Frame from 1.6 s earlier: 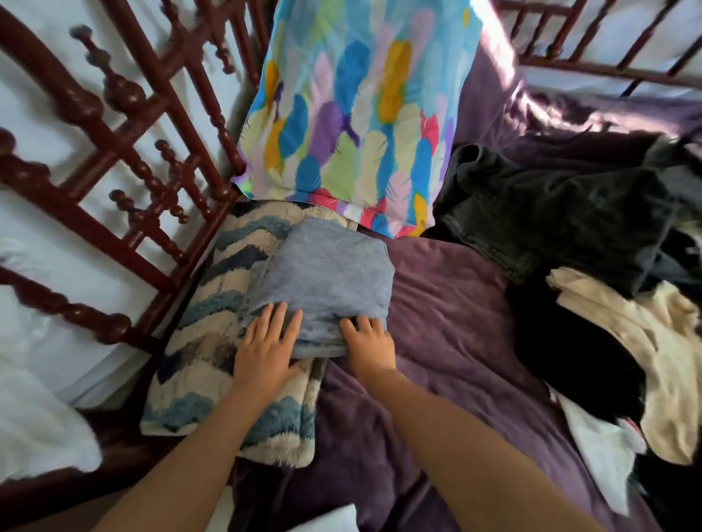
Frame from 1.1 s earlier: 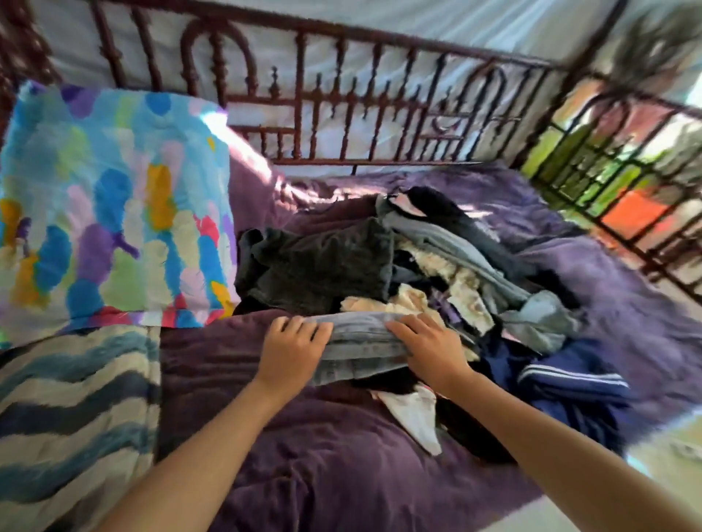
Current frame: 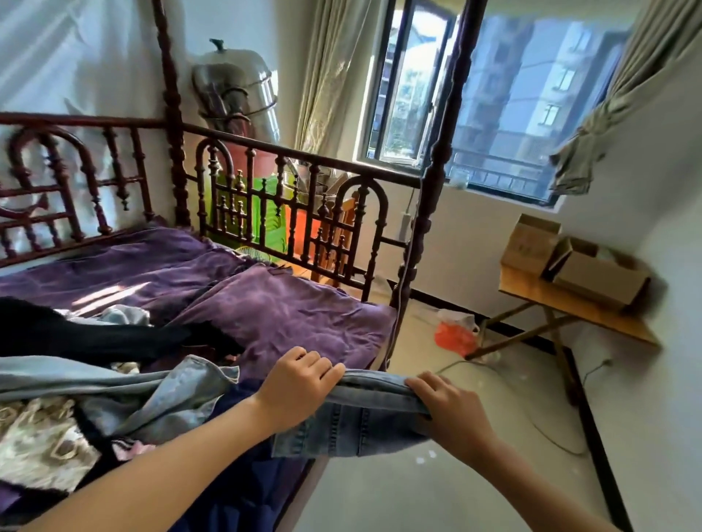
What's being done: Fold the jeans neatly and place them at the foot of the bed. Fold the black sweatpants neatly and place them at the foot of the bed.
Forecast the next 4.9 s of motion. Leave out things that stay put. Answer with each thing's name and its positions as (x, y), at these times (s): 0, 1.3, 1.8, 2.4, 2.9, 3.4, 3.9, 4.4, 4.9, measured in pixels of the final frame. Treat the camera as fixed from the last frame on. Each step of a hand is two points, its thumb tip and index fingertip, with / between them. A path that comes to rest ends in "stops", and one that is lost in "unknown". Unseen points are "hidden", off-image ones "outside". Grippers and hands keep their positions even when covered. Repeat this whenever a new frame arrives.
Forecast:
folded blue jeans: (356, 411) (381, 273) (379, 272) (379, 272) hidden hidden hidden hidden hidden
left hand: (325, 375)/(339, 365) (332, 292)/(331, 279) (336, 302)/(329, 292) (256, 318)/(233, 305) outside outside outside outside outside
right hand: (406, 443)/(402, 386) (374, 322)/(371, 320) (370, 319)/(362, 312) (296, 301)/(281, 295) (232, 405)/(200, 403) (111, 501)/(57, 505) outside (93, 381)/(86, 372) (81, 382)/(77, 375)

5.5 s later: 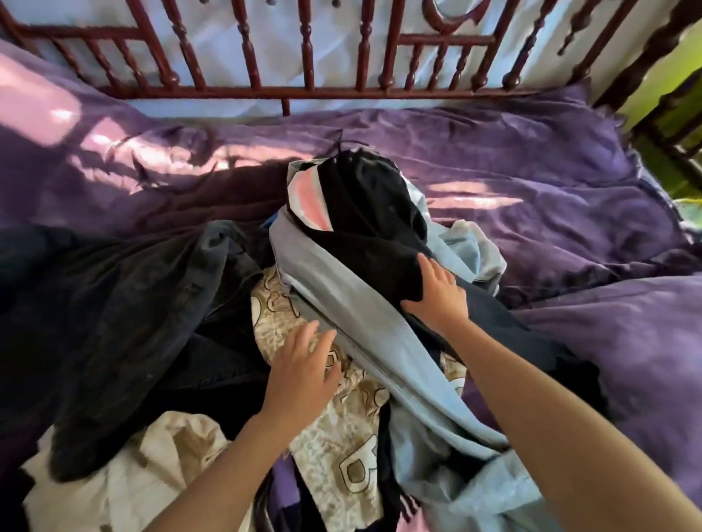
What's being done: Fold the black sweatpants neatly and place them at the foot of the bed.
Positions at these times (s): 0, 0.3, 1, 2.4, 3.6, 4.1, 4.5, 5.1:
black sweatpants with pink and white stripes: (384, 247) (395, 255) hidden outside outside outside outside outside
right hand: (405, 301)/(422, 253) (421, 298)/(422, 291) unknown

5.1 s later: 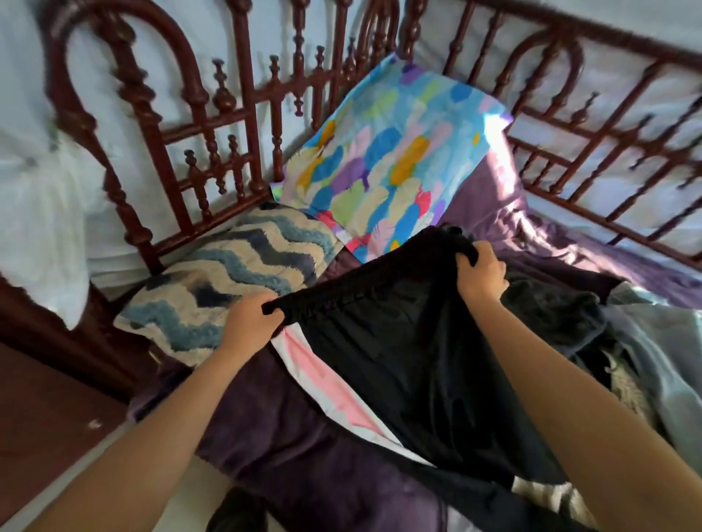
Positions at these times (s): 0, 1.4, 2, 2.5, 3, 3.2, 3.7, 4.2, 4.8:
black sweatpants with pink and white stripes: (422, 373) (387, 341) (416, 360) (426, 353) (406, 345) (422, 350) (413, 363) (425, 361) (429, 365)
left hand: (274, 309)/(279, 311) (451, 385)/(451, 368) (509, 393)/(506, 385) (523, 356)/(521, 334) (500, 372)/(495, 356) (495, 366)/(490, 361) (477, 430)/(488, 388) (419, 469)/(423, 424) (389, 443)/(413, 387)
right hand: (463, 251)/(471, 248) (567, 479)/(591, 467) (594, 490)/(590, 476) (675, 456)/(662, 469) (614, 460)/(634, 459) (655, 469)/(656, 460) (620, 519)/(631, 528) outside outside

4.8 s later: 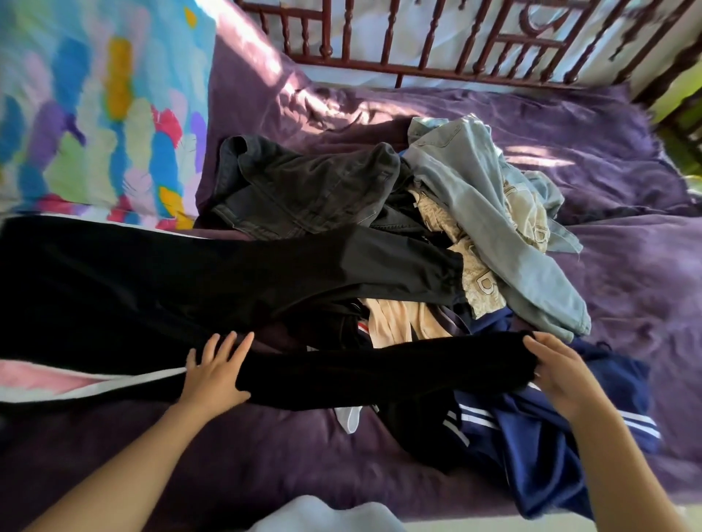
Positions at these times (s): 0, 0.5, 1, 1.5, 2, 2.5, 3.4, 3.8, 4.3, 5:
black sweatpants with pink and white stripes: (219, 307) (219, 306) (198, 325) (207, 304) (207, 304) (194, 306) (183, 385) (190, 374) (214, 379) (233, 380)
left hand: (248, 392)/(246, 328) (219, 405)/(215, 356) (150, 498)/(182, 446) (183, 328)/(188, 322) (137, 247)/(140, 224) (75, 244)/(90, 227) outside (122, 425)/(137, 405) (308, 472)/(311, 425) (286, 485)/(304, 461)
right hand: (523, 339)/(522, 339) (505, 428)/(504, 432) (411, 451)/(409, 423) (347, 291)/(353, 287) (317, 244)/(313, 220) (320, 247)/(324, 245) (296, 437)/(305, 425) (327, 449)/(327, 417) (405, 367)/(401, 330) (490, 369)/(485, 370)

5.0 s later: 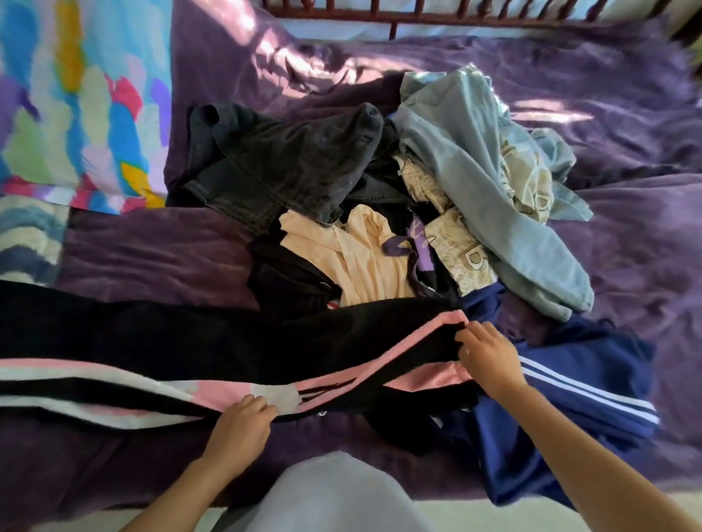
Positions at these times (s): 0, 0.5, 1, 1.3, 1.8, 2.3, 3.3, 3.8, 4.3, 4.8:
black sweatpants with pink and white stripes: (197, 362) (196, 366) (220, 349) (249, 353) (235, 352) (78, 358) (113, 344) (164, 346) (90, 343) (89, 344)
left hand: (251, 465)/(267, 443) (248, 486)/(256, 438) (242, 416)/(224, 408) (231, 421)/(222, 384) (179, 398)/(179, 364) (52, 370)/(63, 352) outside (68, 423)/(78, 380) (47, 390)/(64, 387) (73, 343)/(61, 337)
right hand: (465, 351)/(461, 352) (458, 357)/(475, 360) (515, 331)/(535, 315) (523, 356)/(534, 346) (481, 312)/(507, 299) (100, 240)/(121, 212) (247, 367)/(264, 367) (282, 373)/(292, 365) (163, 313)/(185, 275) (129, 368)/(140, 350)

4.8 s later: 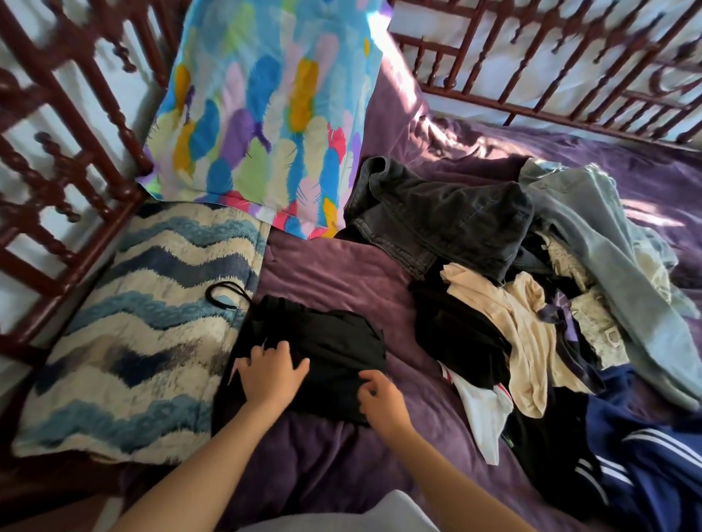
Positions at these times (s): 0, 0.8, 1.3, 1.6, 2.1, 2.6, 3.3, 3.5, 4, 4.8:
black sweatpants with pink and white stripes: (313, 360) (304, 354) (294, 351) (303, 347) (303, 347) (307, 346) (583, 427) outside outside outside
left hand: (305, 357)/(282, 347) (279, 319)/(265, 289) (270, 288)/(269, 297) (281, 294)/(278, 275) (287, 337)/(276, 305) (257, 435)/(274, 376) (463, 396)/(504, 376) (625, 452)/(701, 448) outside outside
right hand: (361, 390)/(357, 373) (344, 387)/(345, 357) (312, 341)/(329, 308) (332, 373)/(338, 349) (352, 336)/(360, 320) (354, 386)/(340, 359) (635, 494)/(632, 462) outside outside outside

